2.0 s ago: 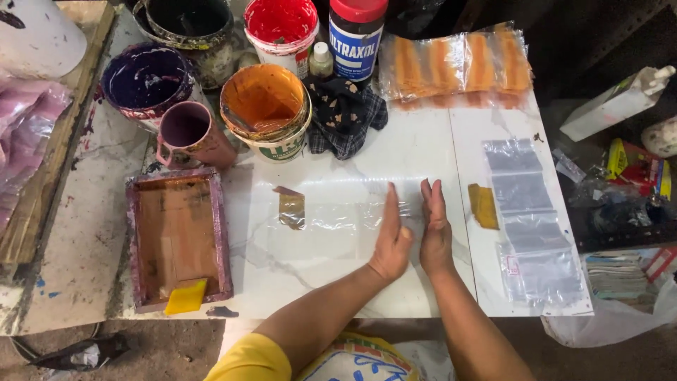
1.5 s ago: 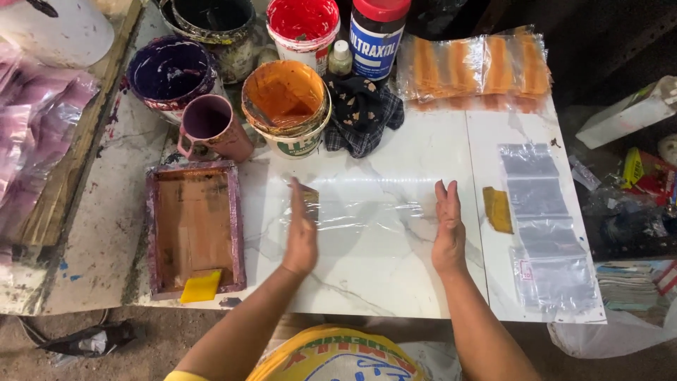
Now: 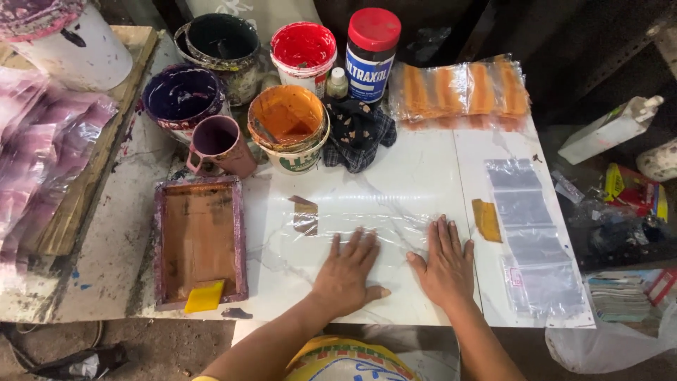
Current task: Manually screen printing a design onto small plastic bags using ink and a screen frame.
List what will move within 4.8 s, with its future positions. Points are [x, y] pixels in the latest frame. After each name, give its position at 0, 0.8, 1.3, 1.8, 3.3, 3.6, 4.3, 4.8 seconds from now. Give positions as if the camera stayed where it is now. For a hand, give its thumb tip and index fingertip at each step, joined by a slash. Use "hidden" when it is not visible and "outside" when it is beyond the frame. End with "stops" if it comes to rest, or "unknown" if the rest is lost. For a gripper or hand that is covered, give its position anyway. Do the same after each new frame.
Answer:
purple-edged wooden screen printing frame: [200, 242] [200, 242] [200, 242] [200, 242] [224, 256] [330, 256] [424, 197] [430, 206]
yellow squeegee: [205, 296] [205, 296] [205, 296] [205, 296] [239, 314] [337, 315] [431, 242] [439, 253]
left hand: [389, 289]/[378, 242] [346, 248]/[327, 216] [338, 254]/[316, 219] [335, 256]/[311, 221] [175, 293]/[189, 295] [285, 286]/[289, 275] [384, 216]/[379, 209] [394, 229]/[387, 219]
right hand: [410, 251]/[434, 221] [404, 245]/[429, 220] [408, 272]/[430, 237] [409, 272]/[431, 240] [271, 315]/[273, 265] [382, 314]/[378, 275] [472, 224]/[464, 211] [479, 234]/[468, 223]

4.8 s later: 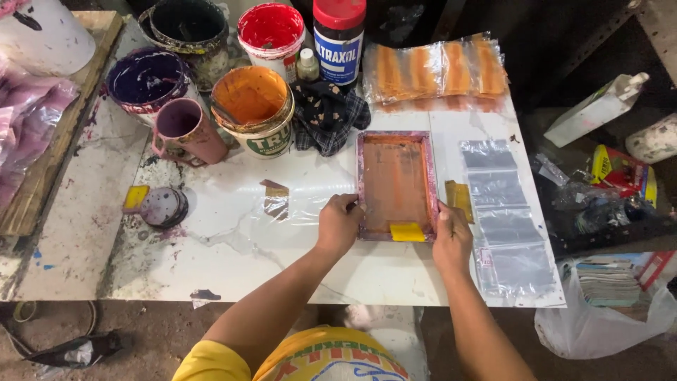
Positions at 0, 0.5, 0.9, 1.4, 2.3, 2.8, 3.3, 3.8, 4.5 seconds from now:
purple-edged wooden screen printing frame: [397, 185] [397, 188] [398, 200] [400, 213] stops
yellow squeegee: [407, 232] [408, 231] [409, 247] [409, 262] [409, 271] stops
left hand: [362, 208]/[356, 200] [362, 208]/[359, 201] [361, 221]/[357, 213] [359, 236]/[361, 229] [360, 243]/[359, 230] stops
right hand: [444, 212]/[436, 202] [445, 215]/[439, 203] [443, 227]/[437, 217] [443, 246]/[441, 233] [438, 254]/[440, 240] stops

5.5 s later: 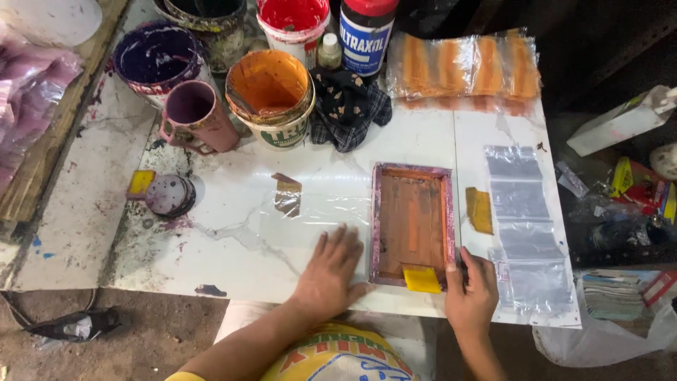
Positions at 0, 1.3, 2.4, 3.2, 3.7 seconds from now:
yellow squeegee: [422, 279] [419, 278] [413, 188] [423, 226] [427, 243]
left hand: [376, 287]/[363, 243] [403, 266]/[385, 221] [394, 286]/[380, 221] stops
right hand: [452, 266]/[463, 250] [418, 295]/[423, 271] [420, 196]/[422, 191] [431, 228]/[424, 226] [433, 250]/[435, 253]

